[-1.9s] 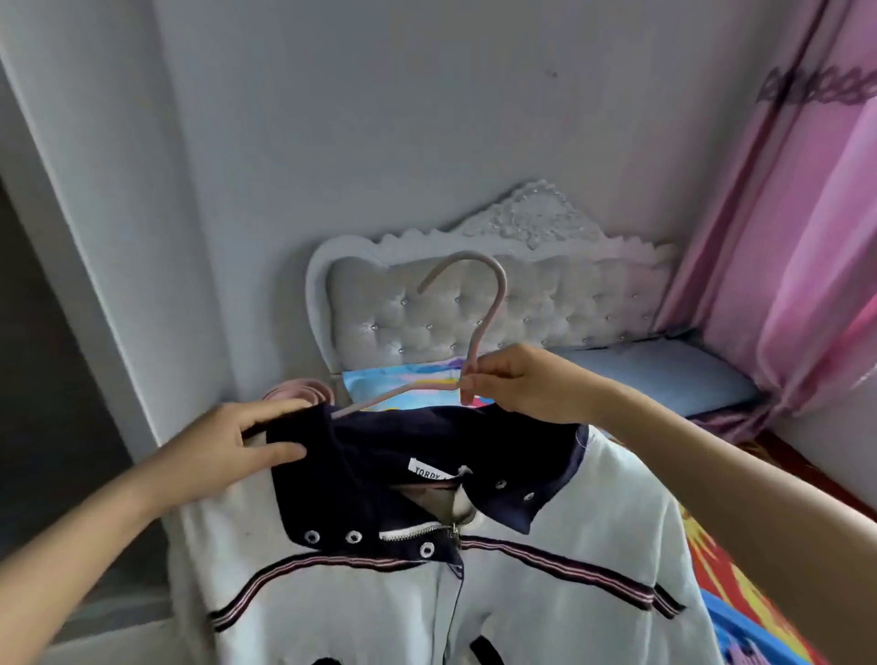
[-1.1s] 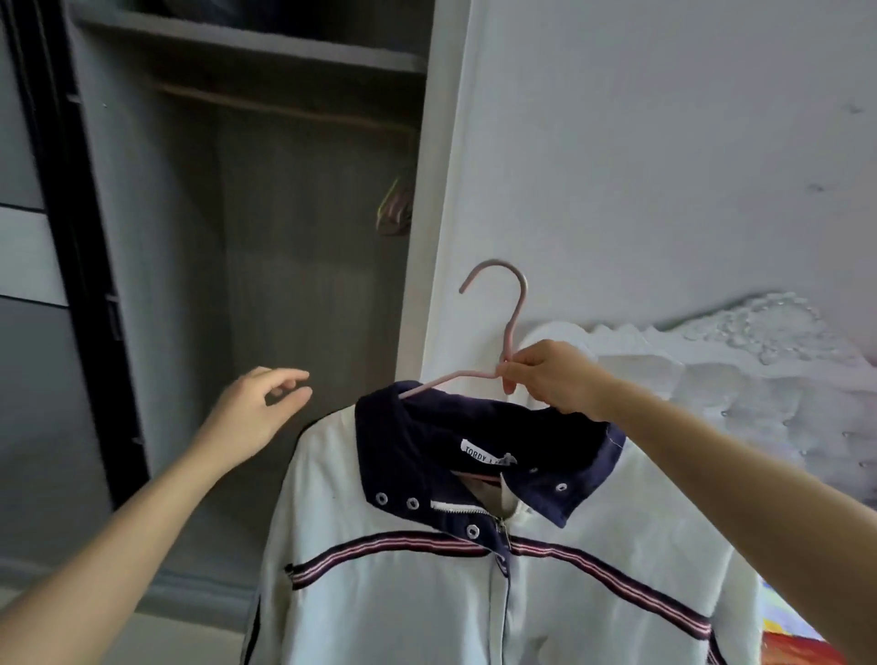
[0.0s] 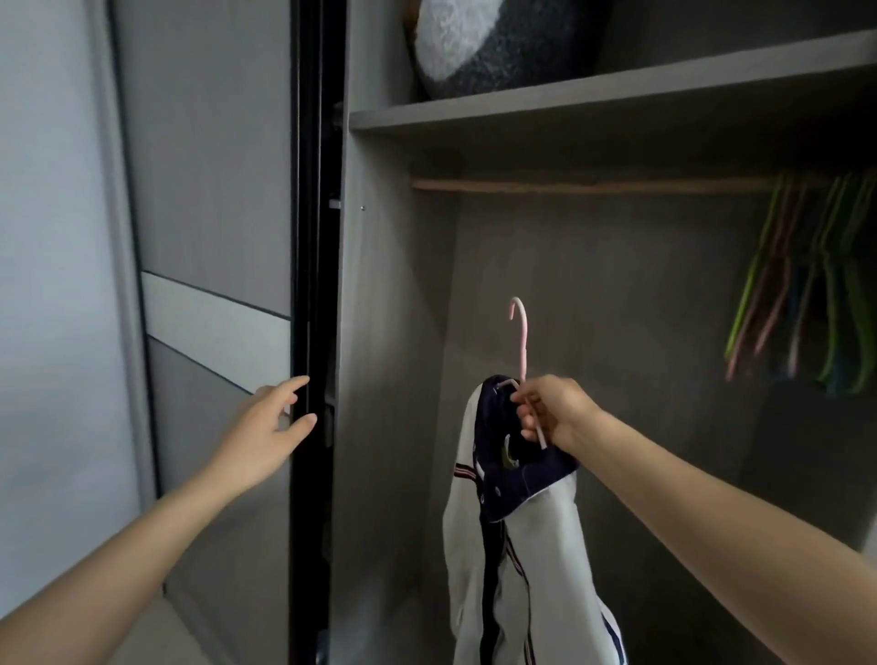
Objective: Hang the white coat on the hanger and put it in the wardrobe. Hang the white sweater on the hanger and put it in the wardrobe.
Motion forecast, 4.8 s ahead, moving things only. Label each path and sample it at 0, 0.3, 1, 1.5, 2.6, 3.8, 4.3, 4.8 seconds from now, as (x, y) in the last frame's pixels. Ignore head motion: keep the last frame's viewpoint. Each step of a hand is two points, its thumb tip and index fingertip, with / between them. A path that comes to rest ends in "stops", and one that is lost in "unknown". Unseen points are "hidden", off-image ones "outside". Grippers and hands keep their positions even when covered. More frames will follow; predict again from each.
white coat with navy collar: (521, 562) (454, 441) (385, 292) (398, 300) (364, 315) (419, 311) stops
pink hanger: (523, 381) (487, 317) (448, 202) (443, 208) (412, 220) hidden hidden hidden
green hanger: hidden hidden hidden hidden hidden (713, 271) (702, 232) (608, 304)
left hand: (310, 416)/(306, 378) (308, 330)/(300, 300) (334, 248)/(315, 198) (330, 244)/(312, 195) (327, 243)/(311, 197) (556, 309)/(560, 302) (542, 310)/(547, 304) (540, 347)/(537, 307)
right hand: (520, 402)/(517, 401) (489, 335)/(482, 330) (447, 210)/(442, 212) (442, 219)/(436, 218) (423, 220)/(428, 235) (731, 302)/(763, 291) (719, 264)/(753, 276) (640, 334)/(682, 375)

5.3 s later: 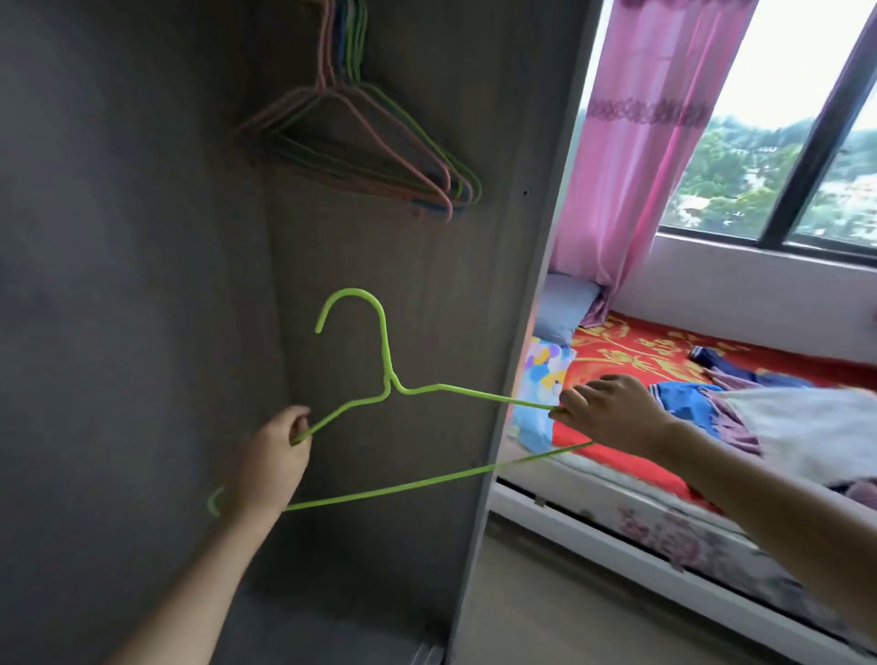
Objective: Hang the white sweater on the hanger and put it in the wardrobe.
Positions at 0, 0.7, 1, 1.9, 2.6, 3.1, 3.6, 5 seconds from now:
green hanger: (395, 418) (780, 511) outside outside outside outside outside outside
fluffy white sweater: (809, 428) (809, 428) (809, 428) (809, 428) (809, 428) (809, 428) (809, 428) (850, 454)
left hand: (303, 425)/(304, 410) (666, 497)/(684, 496) (749, 510)/(784, 513) (832, 467)/(839, 464) outside outside outside outside
right hand: (544, 388)/(574, 400) outside outside outside outside outside outside outside

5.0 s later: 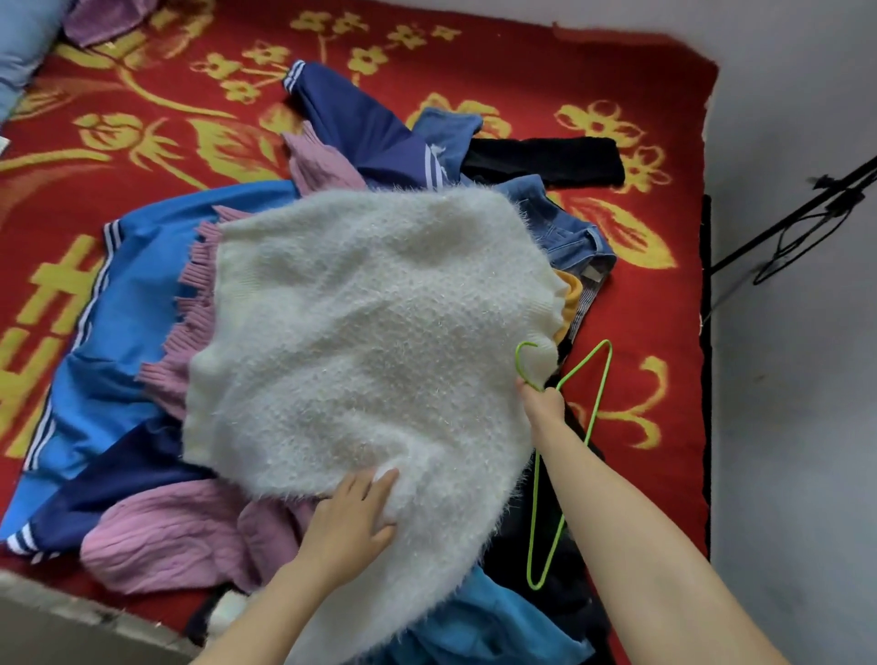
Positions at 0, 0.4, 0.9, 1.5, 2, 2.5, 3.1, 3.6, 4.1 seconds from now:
green hanger: (562, 418) (574, 414) hidden hidden hidden (463, 610) outside outside outside
fluffy white sweater: (377, 350) (384, 357) (256, 577) hidden hidden outside outside outside outside
left hand: (396, 522)/(396, 459) (399, 542)/(391, 501) (248, 434)/(308, 347) unknown
right hand: (517, 372)/(532, 388) (547, 375)/(547, 379) (573, 223)/(526, 170) unknown

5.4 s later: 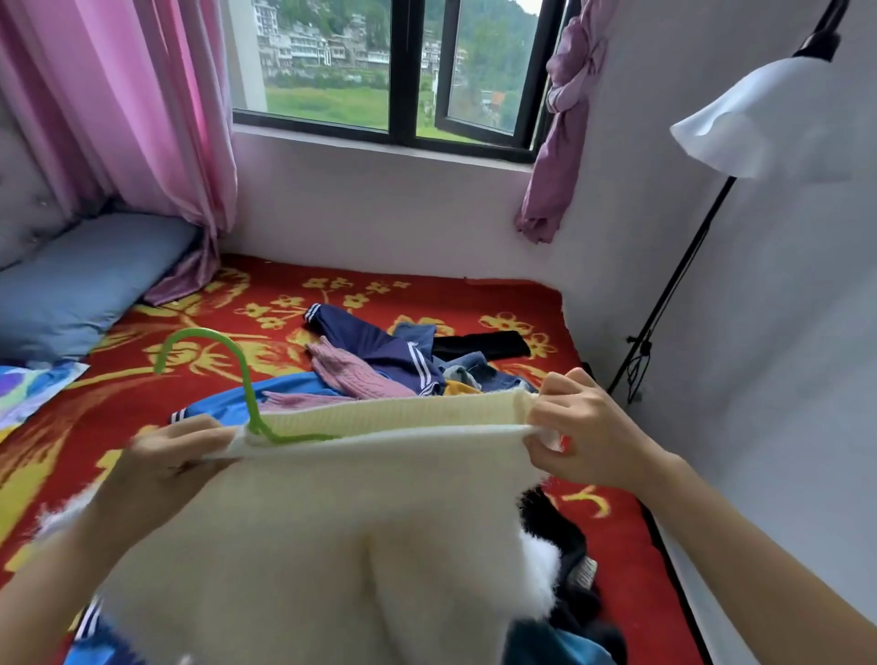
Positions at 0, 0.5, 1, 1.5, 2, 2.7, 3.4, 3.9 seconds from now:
green hanger: (267, 433) (258, 346) (190, 255) (257, 277) (271, 319) (345, 276) (72, 332) hidden
fluffy white sweater: (343, 562) (356, 516) (327, 478) (321, 505) (337, 525) (296, 496) (78, 629) outside
left hand: (242, 436)/(247, 447) (245, 363)/(247, 347) (154, 293)/(157, 269) (251, 307)/(258, 284) (275, 365)/(279, 372) (130, 344)/(156, 325) outside unknown
right hand: (523, 424)/(540, 427) (430, 415)/(419, 355) (541, 343)/(549, 367) (488, 334)/(541, 330) (411, 328)/(476, 335) (474, 348)/(507, 347) (66, 323)/(127, 341) unknown

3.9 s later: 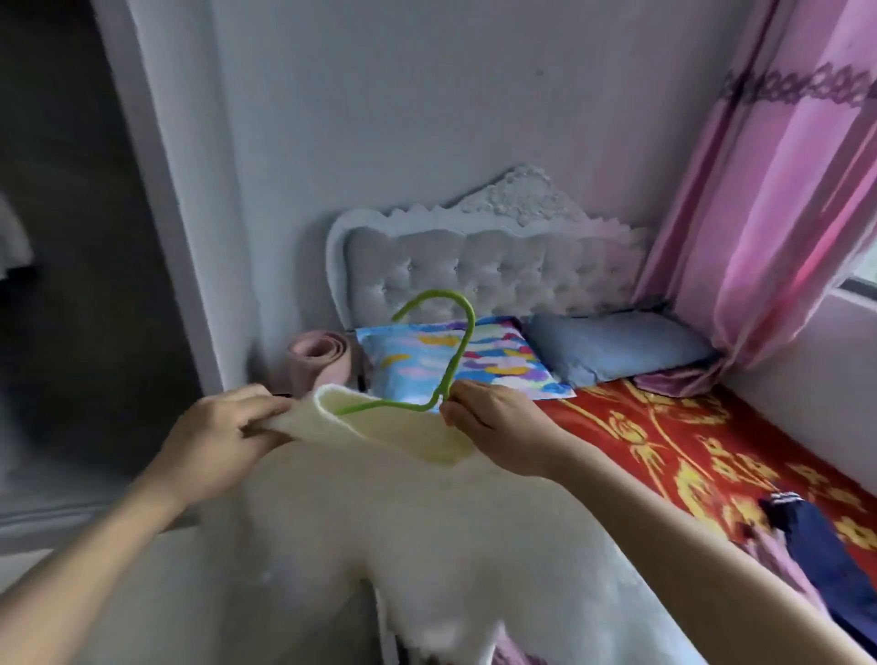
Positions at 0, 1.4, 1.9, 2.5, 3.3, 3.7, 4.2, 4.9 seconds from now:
green hanger: (438, 398) outside outside outside outside outside outside outside
fluffy white sweater: (438, 555) outside outside outside outside outside outside outside
left hand: (299, 436)/(312, 398) outside outside outside outside outside outside outside
right hand: (436, 396)/(451, 414) outside outside outside outside outside outside (12, 45)/(19, 31)

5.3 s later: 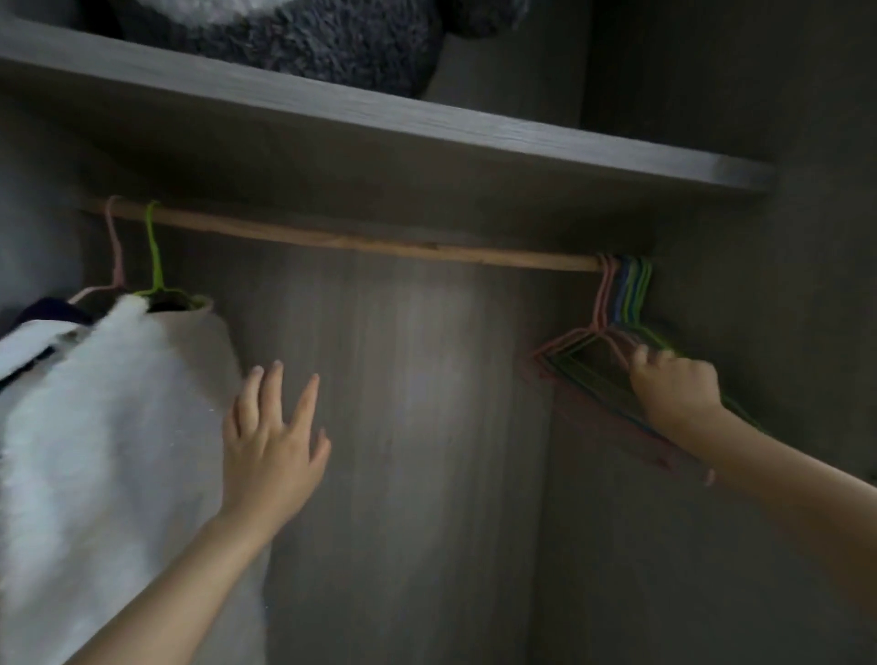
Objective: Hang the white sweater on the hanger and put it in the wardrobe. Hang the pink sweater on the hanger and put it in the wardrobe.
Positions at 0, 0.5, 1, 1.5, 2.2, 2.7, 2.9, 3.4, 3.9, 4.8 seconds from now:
pink hanger: (603, 350) (599, 350) (562, 349) outside outside hidden hidden hidden hidden hidden
left hand: (319, 429)/(307, 388) (354, 447)/(339, 409) (371, 455)/(348, 413) outside outside unknown
right hand: (646, 366)/(636, 331) (658, 386)/(648, 381) (626, 386)/(642, 391) outside unknown

